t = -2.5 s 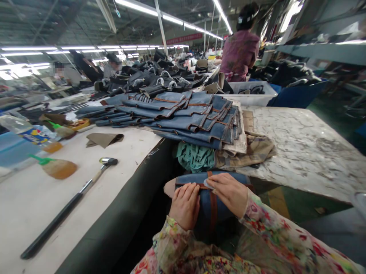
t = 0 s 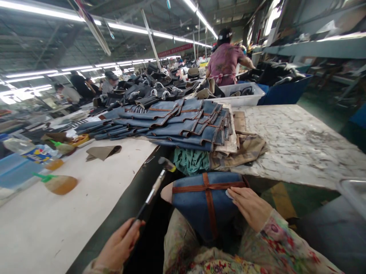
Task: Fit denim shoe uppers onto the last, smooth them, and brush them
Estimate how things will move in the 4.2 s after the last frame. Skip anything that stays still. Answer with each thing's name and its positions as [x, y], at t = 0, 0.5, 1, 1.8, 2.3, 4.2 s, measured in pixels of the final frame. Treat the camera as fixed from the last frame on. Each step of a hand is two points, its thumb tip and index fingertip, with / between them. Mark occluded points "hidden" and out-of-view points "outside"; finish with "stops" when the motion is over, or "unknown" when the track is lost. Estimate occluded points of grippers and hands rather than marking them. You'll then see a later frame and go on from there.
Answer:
black-handled hammer: [145, 205] [177, 222] [174, 221] [192, 211] [195, 212] [79, 215]
small whitish smoothing tool: [229, 193] [230, 193] [234, 196] [239, 199] [239, 200] [226, 197]
left hand: [140, 221]/[142, 227] [169, 240]/[170, 233] [167, 237]/[170, 226] [189, 220]/[190, 216] [193, 221]/[194, 217] [99, 234]/[101, 225]
right hand: [236, 200]/[227, 191] [238, 201]/[228, 192] [242, 206]/[231, 195] [247, 208]/[236, 196] [248, 209]/[237, 196] [228, 199]/[222, 189]

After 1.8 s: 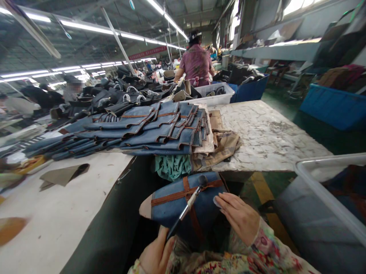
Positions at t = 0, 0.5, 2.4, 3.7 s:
black-handled hammer: [178, 221] [181, 221] [30, 266] [30, 266]
blue denim shoe upper with brown seams: [189, 202] [188, 203] [190, 206] [187, 192]
small whitish smoothing tool: [217, 201] [217, 202] [206, 201] [196, 205]
left hand: [170, 237]/[172, 230] [173, 238]/[176, 230] outside [186, 200]/[191, 192]
right hand: [225, 209]/[215, 199] [226, 210]/[215, 199] [209, 202]/[202, 192] [199, 205]/[191, 190]

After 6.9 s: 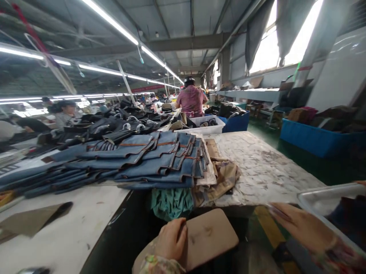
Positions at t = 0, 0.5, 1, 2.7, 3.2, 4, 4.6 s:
blue denim shoe upper with brown seams: [162, 170] [148, 168] [166, 180] [137, 230] [126, 235] [198, 273] [195, 256]
small whitish smoothing tool: hidden [172, 159] [205, 162] [253, 144] [173, 168] [241, 211] [248, 248]
left hand: [183, 228]/[186, 221] [182, 227]/[185, 224] [180, 229]/[184, 221] outside outside/[46, 261] [127, 270]/[130, 257] [213, 245]/[214, 227]
right hand: [271, 214]/[267, 213] [167, 162]/[169, 167] [196, 167]/[201, 172] [227, 159]/[228, 149] [163, 184]/[168, 175] [240, 214]/[236, 210] [246, 250]/[237, 238]

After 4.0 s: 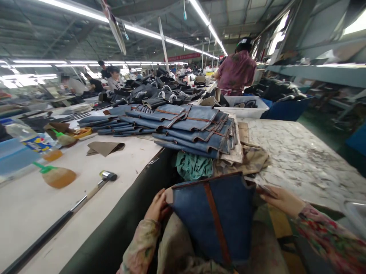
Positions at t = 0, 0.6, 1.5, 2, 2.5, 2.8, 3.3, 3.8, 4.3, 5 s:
blue denim shoe upper with brown seams: [213, 213] [213, 202] [212, 200] [214, 199] [213, 198] [213, 197] [213, 202] [211, 201] [210, 196] [209, 206]
small whitish smoothing tool: [264, 190] [262, 217] [273, 203] [253, 193] [234, 193] [218, 192] [217, 195] [215, 196] [211, 190] [204, 193]
left hand: [161, 192]/[162, 187] [229, 202]/[234, 190] [242, 205]/[242, 192] [245, 206]/[246, 193] [225, 201]/[227, 192] [211, 201]/[215, 191] [207, 209]/[210, 196] [208, 202]/[212, 195] [209, 202]/[212, 195] [198, 203]/[201, 193]
right hand: [262, 192]/[258, 189] [260, 217]/[253, 207] [272, 207]/[267, 190] [259, 201]/[251, 190] [238, 201]/[231, 191] [224, 200]/[217, 191] [222, 199]/[215, 193] [219, 199]/[213, 196] [215, 194]/[210, 192] [210, 198]/[201, 192]

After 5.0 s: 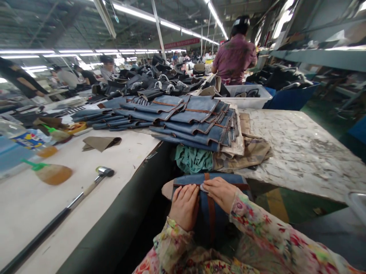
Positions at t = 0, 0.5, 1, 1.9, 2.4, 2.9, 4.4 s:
black-handled hammer: [67, 211] [67, 211] [67, 211] [130, 219] [169, 223] [172, 219] [216, 208]
small whitish smoothing tool: [204, 187] [185, 186] [187, 188] [219, 188] [229, 197] [232, 198] [244, 201]
left hand: [197, 198]/[201, 187] [179, 196]/[182, 186] [177, 197]/[180, 187] unknown
right hand: [210, 192]/[201, 187] [189, 192]/[182, 188] [192, 192]/[184, 189] [227, 196]/[218, 188] [237, 206]/[227, 195] [240, 208]/[231, 196] [252, 213]/[243, 199]

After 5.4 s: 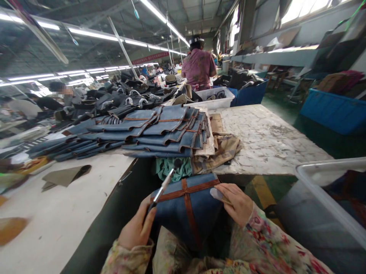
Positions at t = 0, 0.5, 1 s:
black-handled hammer: [152, 205] [105, 226] [30, 258]
small whitish smoothing tool: [218, 195] [209, 190] [197, 195]
right hand: [226, 200]/[214, 188] [213, 192]/[209, 187] [202, 198]/[197, 189]

